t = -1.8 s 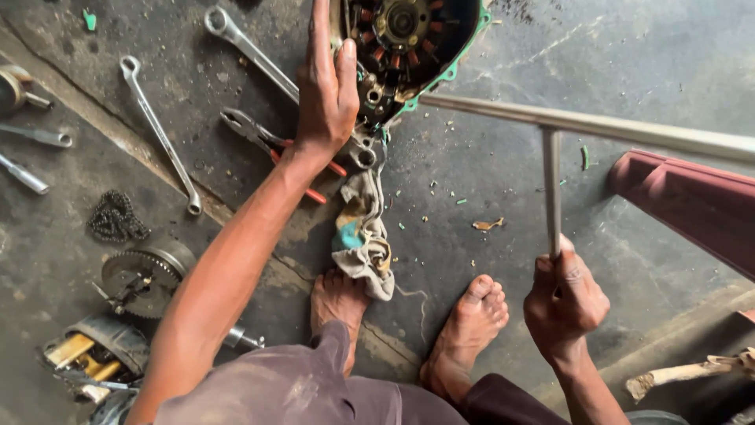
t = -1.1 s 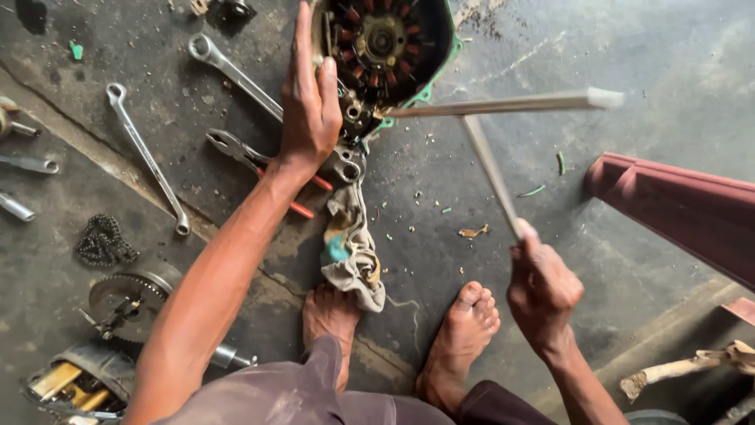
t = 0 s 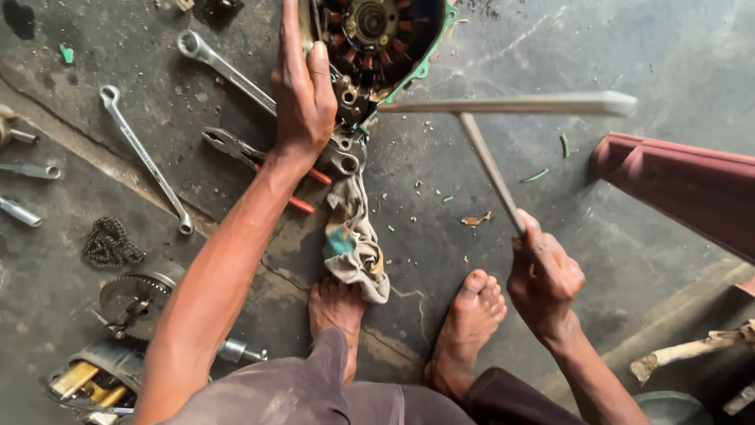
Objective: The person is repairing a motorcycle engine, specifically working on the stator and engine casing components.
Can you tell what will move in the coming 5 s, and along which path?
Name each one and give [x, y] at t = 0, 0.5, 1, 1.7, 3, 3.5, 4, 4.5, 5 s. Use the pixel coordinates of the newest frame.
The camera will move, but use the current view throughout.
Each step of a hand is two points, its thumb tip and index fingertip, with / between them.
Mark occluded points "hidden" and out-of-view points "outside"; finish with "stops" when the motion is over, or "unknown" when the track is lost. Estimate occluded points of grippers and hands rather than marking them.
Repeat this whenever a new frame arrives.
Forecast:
steel T-handle socket wrench: [464, 111] [449, 110] [572, 109] [562, 110] [542, 105] [488, 88] [446, 91] [438, 105] [479, 95]
left hand: [313, 53]/[286, 1] [315, 54]/[288, 4] [394, 123]/[377, 85] [385, 111]/[371, 107] [370, 136]/[355, 105] [369, 134]/[362, 98] [366, 125]/[345, 84] [367, 129]/[348, 90] [362, 124]/[351, 84]
right hand: [516, 236]/[522, 212] [512, 241]/[517, 222] [534, 263]/[544, 238] [524, 263]/[536, 238] [516, 260]/[524, 235] [513, 247]/[523, 222] [510, 238]/[514, 216] [513, 237]/[515, 214] [516, 235]/[521, 213]

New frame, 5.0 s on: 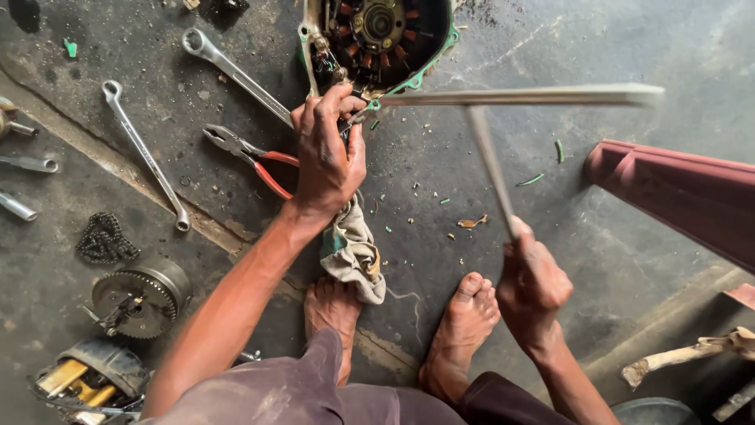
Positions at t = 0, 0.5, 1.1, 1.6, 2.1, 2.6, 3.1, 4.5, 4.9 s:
steel T-handle socket wrench: [473, 102] [475, 109] [430, 99] [447, 95] [468, 86] [466, 86] [448, 84] [480, 89] [510, 87]
engine stator cover with copper coils and green gasket: [375, 34] [379, 36] [378, 36] [378, 38] [372, 37] [368, 37] [371, 33] [381, 22] [383, 8]
left hand: [359, 126]/[349, 85] [353, 126]/[358, 94] [353, 127]/[359, 92] [353, 128]/[361, 91] [349, 127]/[364, 96] [343, 123]/[365, 91] [346, 125]/[362, 89] [353, 117]/[375, 84] [354, 111]/[379, 73]
right hand: [507, 239]/[513, 217] [506, 240]/[513, 219] [500, 239]/[505, 218] [506, 239]/[513, 217] [514, 238]/[520, 217] [510, 239]/[517, 218] [504, 238]/[511, 216] [514, 233]/[527, 213] [519, 230]/[533, 210]

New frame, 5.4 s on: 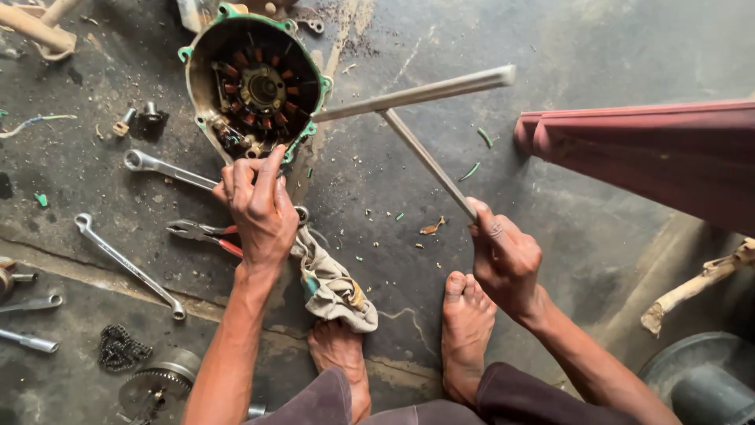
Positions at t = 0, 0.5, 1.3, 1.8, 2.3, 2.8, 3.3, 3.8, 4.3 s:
steel T-handle socket wrench: [383, 106] [363, 120] [330, 123] [331, 131] [322, 140] [339, 149] [340, 150] [336, 139] [440, 103]
engine stator cover with copper coils and green gasket: [256, 94] [261, 98] [264, 99] [268, 100] [267, 103] [266, 106] [268, 105] [268, 107] [257, 111]
left hand: [282, 182]/[280, 149] [279, 181]/[282, 150] [282, 184]/[266, 144] [287, 183]/[256, 148] [287, 184]/[250, 154] [285, 188]/[247, 158] [284, 186]/[244, 156] [282, 189]/[254, 158] [298, 185]/[273, 158]
right hand: [470, 224]/[470, 199] [457, 227]/[455, 202] [449, 227]/[443, 202] [447, 233]/[438, 208] [440, 237]/[432, 213] [441, 235]/[430, 211] [441, 237]/[432, 213] [444, 235]/[437, 213] [474, 249]/[471, 225]

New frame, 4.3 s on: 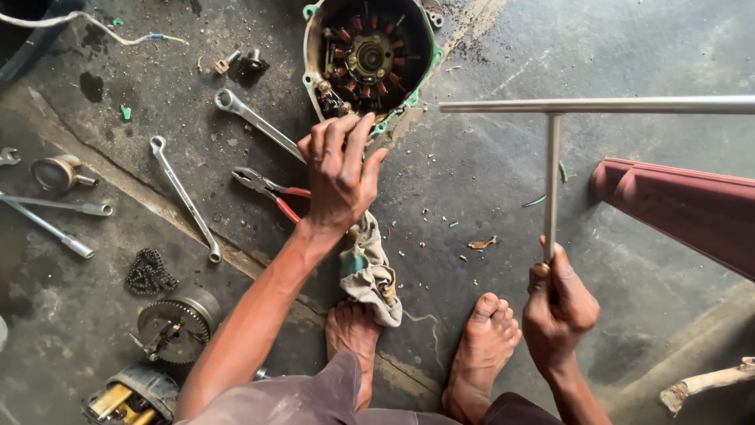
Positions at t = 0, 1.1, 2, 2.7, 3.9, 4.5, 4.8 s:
steel T-handle socket wrench: [554, 110] [524, 129] [545, 126] [537, 121] [476, 146] [469, 144] [466, 152]
engine stator cover with copper coils and green gasket: [367, 65] [370, 67] [371, 71] [373, 81] [349, 119] stops
left hand: [382, 151]/[371, 117] [400, 122]/[392, 116] [405, 203]/[395, 196] [384, 149]/[372, 146] [385, 173]/[378, 152] [379, 173]/[371, 156] [373, 171]/[373, 157]
right hand: [539, 264]/[545, 240] [521, 275]/[527, 253] [526, 274]/[534, 250] [524, 274]/[530, 249] [521, 277]/[525, 244] [518, 274]/[519, 239] [514, 280]/[513, 247]

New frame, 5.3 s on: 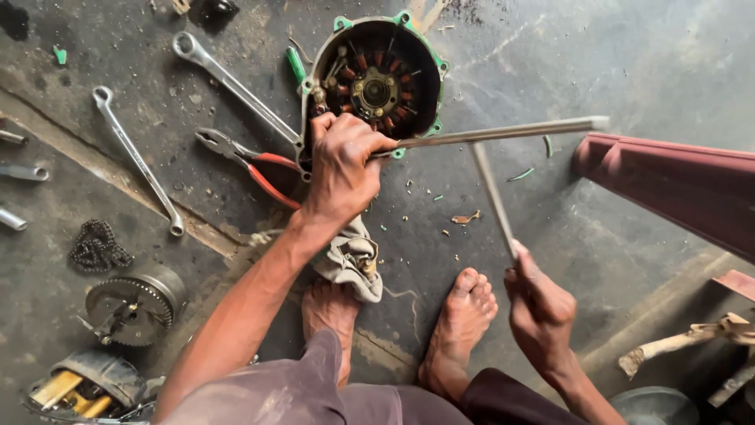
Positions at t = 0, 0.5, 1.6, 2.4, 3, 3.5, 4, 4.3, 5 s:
steel T-handle socket wrench: [474, 139] [452, 158] [483, 149] [477, 176] [521, 185] [479, 185] [475, 179] [463, 175] [521, 202]
left hand: [384, 153]/[391, 143] [372, 154]/[386, 146] [357, 155]/[373, 150] [343, 143]/[361, 145] [336, 147]/[350, 152] [339, 145]/[357, 148] [332, 153]/[353, 150] [329, 147]/[352, 143] [340, 143]/[359, 147]
right hand: [519, 276]/[528, 245] [513, 284]/[520, 255] [529, 280]/[540, 253] [522, 286]/[532, 262] [525, 290]/[531, 264] [513, 292]/[521, 268] [520, 293]/[523, 266] [528, 289]/[532, 263] [521, 291]/[527, 269]

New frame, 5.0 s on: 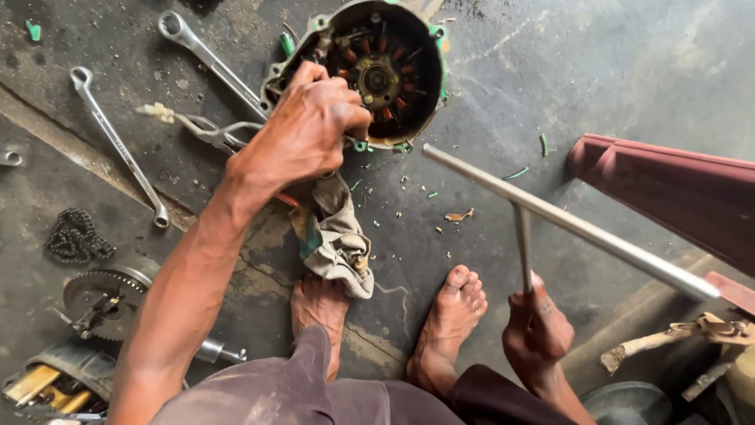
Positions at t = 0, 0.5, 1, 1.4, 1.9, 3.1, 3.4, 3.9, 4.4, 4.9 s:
steel T-handle socket wrench: [520, 201] [513, 203] [504, 199] [464, 174] [584, 193] [604, 169] [584, 153] [501, 138] [472, 162] [551, 200]
engine stator cover with copper coils and green gasket: [366, 78] [368, 82] [369, 79] [364, 82] [372, 74] [388, 58] [388, 58] [368, 61] [377, 68] [391, 72]
left hand: [338, 131]/[358, 136] [340, 129]/[359, 137] [343, 135]/[360, 138] [347, 136]/[363, 136] [368, 144]/[380, 129] [418, 289]/[414, 281] [449, 173]/[451, 132] [362, 152]/[382, 137] [358, 149]/[375, 144] [356, 145]/[372, 143]
right hand: [515, 291]/[522, 269] [512, 289]/[518, 265] [515, 286]/[519, 265] [513, 289]/[520, 267] [533, 303]/[549, 281] [526, 290]/[540, 265] [524, 284]/[539, 256] [514, 276]/[527, 249] [506, 293]/[516, 264] [513, 303]/[525, 277]

